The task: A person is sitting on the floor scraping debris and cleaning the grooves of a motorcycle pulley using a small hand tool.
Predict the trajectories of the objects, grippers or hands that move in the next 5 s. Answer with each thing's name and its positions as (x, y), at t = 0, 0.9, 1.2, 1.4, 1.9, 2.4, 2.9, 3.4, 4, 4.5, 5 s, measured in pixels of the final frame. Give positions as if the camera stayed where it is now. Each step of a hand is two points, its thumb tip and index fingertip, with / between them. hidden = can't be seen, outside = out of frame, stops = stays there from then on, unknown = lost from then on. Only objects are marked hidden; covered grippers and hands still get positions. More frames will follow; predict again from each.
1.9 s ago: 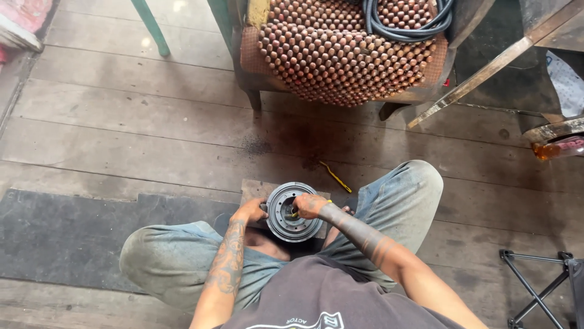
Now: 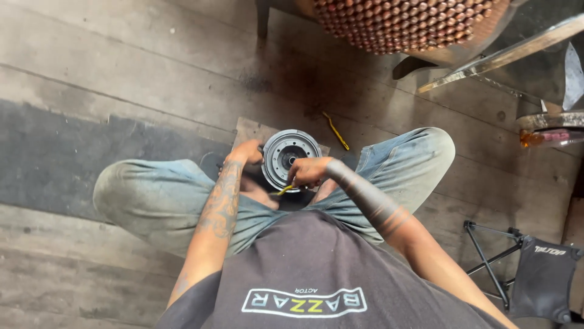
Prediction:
small yellow cleaning brush: (290, 187) (294, 171) (296, 165) (308, 161) (312, 122) (320, 146) (311, 143) (317, 175) (312, 176) (315, 177) (310, 170)
left hand: (263, 164)/(260, 146) (260, 169)/(258, 154) (261, 172)/(259, 156) (264, 174)/(261, 160) (262, 180)/(259, 167) (266, 169)/(266, 156) (273, 172)/(264, 156) (270, 168)/(266, 156) (271, 163)/(268, 151) (278, 153)/(269, 142) (283, 153)/(270, 142)
right hand: (299, 176)/(300, 178) (290, 175)/(288, 181) (294, 157)/(293, 166) (289, 168)/(289, 179) (310, 176)/(303, 173) (323, 153)/(318, 147) (315, 146)/(305, 140) (313, 169)/(314, 162) (307, 174)/(312, 162) (311, 176)/(312, 167) (308, 173)/(309, 167)

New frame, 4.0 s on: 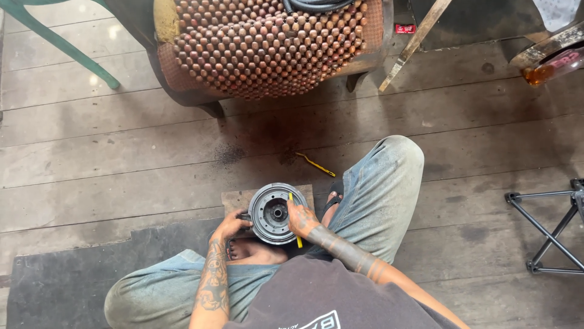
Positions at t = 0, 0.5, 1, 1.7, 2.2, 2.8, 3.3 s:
small yellow cleaning brush: (296, 220) (298, 221) (293, 215) (277, 216) (278, 213) (279, 201) (283, 205)
left hand: (254, 223)/(251, 211) (252, 214)/(246, 204) (257, 211)/(248, 203) (259, 209)/(252, 199) (256, 213)/(251, 202) stops
right hand: (290, 220)/(291, 206) (293, 222)/(293, 211) (291, 219)/(293, 211) (279, 221)/(280, 222) (281, 216)/(279, 213) (283, 200)/(284, 201) (284, 203)/(288, 207)

